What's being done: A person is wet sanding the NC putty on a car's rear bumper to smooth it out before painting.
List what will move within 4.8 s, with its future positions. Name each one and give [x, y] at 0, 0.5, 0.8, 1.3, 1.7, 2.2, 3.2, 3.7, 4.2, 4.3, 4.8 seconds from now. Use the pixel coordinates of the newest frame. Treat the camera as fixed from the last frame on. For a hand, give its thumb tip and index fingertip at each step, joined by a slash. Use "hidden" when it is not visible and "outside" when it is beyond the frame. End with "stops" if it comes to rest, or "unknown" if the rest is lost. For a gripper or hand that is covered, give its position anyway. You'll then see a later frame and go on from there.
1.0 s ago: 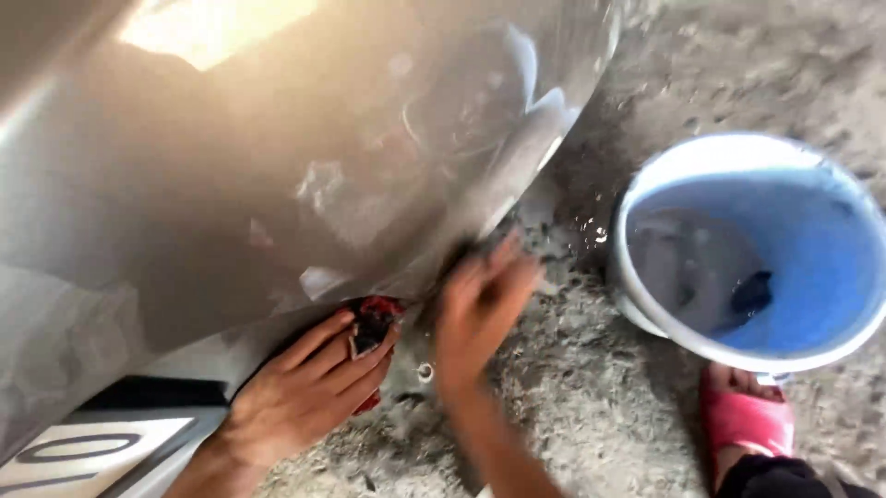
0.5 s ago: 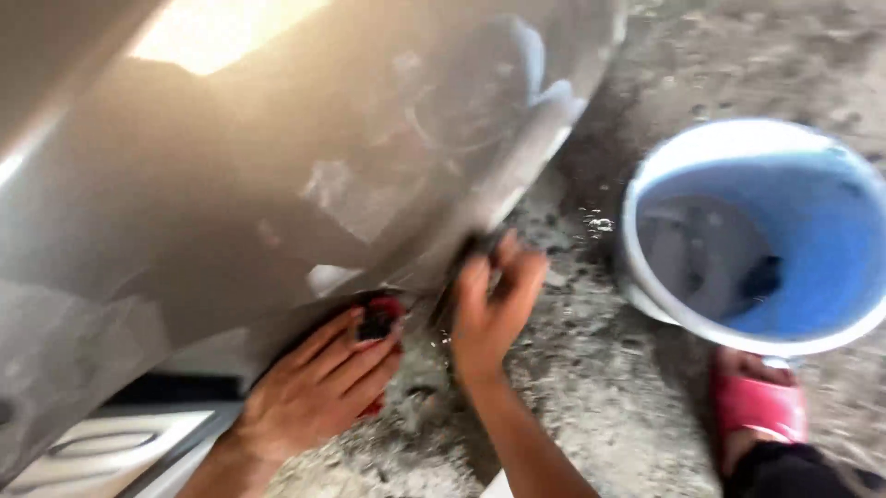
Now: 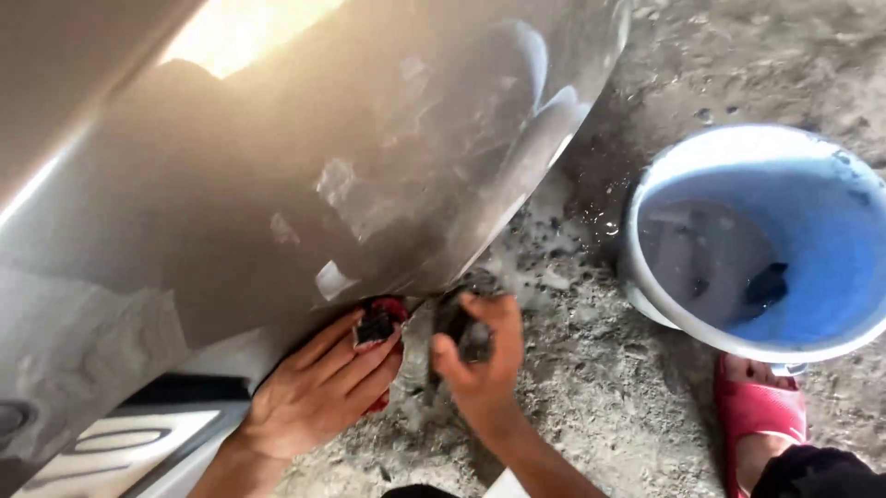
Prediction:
black sanding block with sandpaper: [461, 326] [465, 309] [510, 234] [479, 295] [516, 237] [530, 229] [477, 269] [559, 146] [485, 283] [453, 329] [543, 326]
red rag bunched with a black sandpaper piece: [378, 325] [381, 324] [380, 328] [384, 328] [381, 332] [380, 329] [378, 328] [378, 323] [389, 312] [378, 321] [545, 281]
left hand: [386, 368]/[402, 353] [383, 362]/[405, 352] [382, 362]/[406, 353] [382, 361]/[406, 351] [386, 371]/[405, 353] [394, 373]/[405, 349] [384, 388]/[401, 351] [378, 372]/[398, 351] [390, 382]/[405, 345] [387, 374]/[402, 347] [502, 281]/[521, 199]
right hand: [443, 333]/[464, 307] [446, 314]/[477, 290] [490, 261]/[566, 230] [476, 276]/[475, 284] [513, 240]/[518, 224] [487, 262]/[501, 220] [485, 272]/[502, 243] [538, 177]/[554, 144] [499, 288]/[484, 266] [450, 359]/[445, 319] [533, 317]/[532, 295]

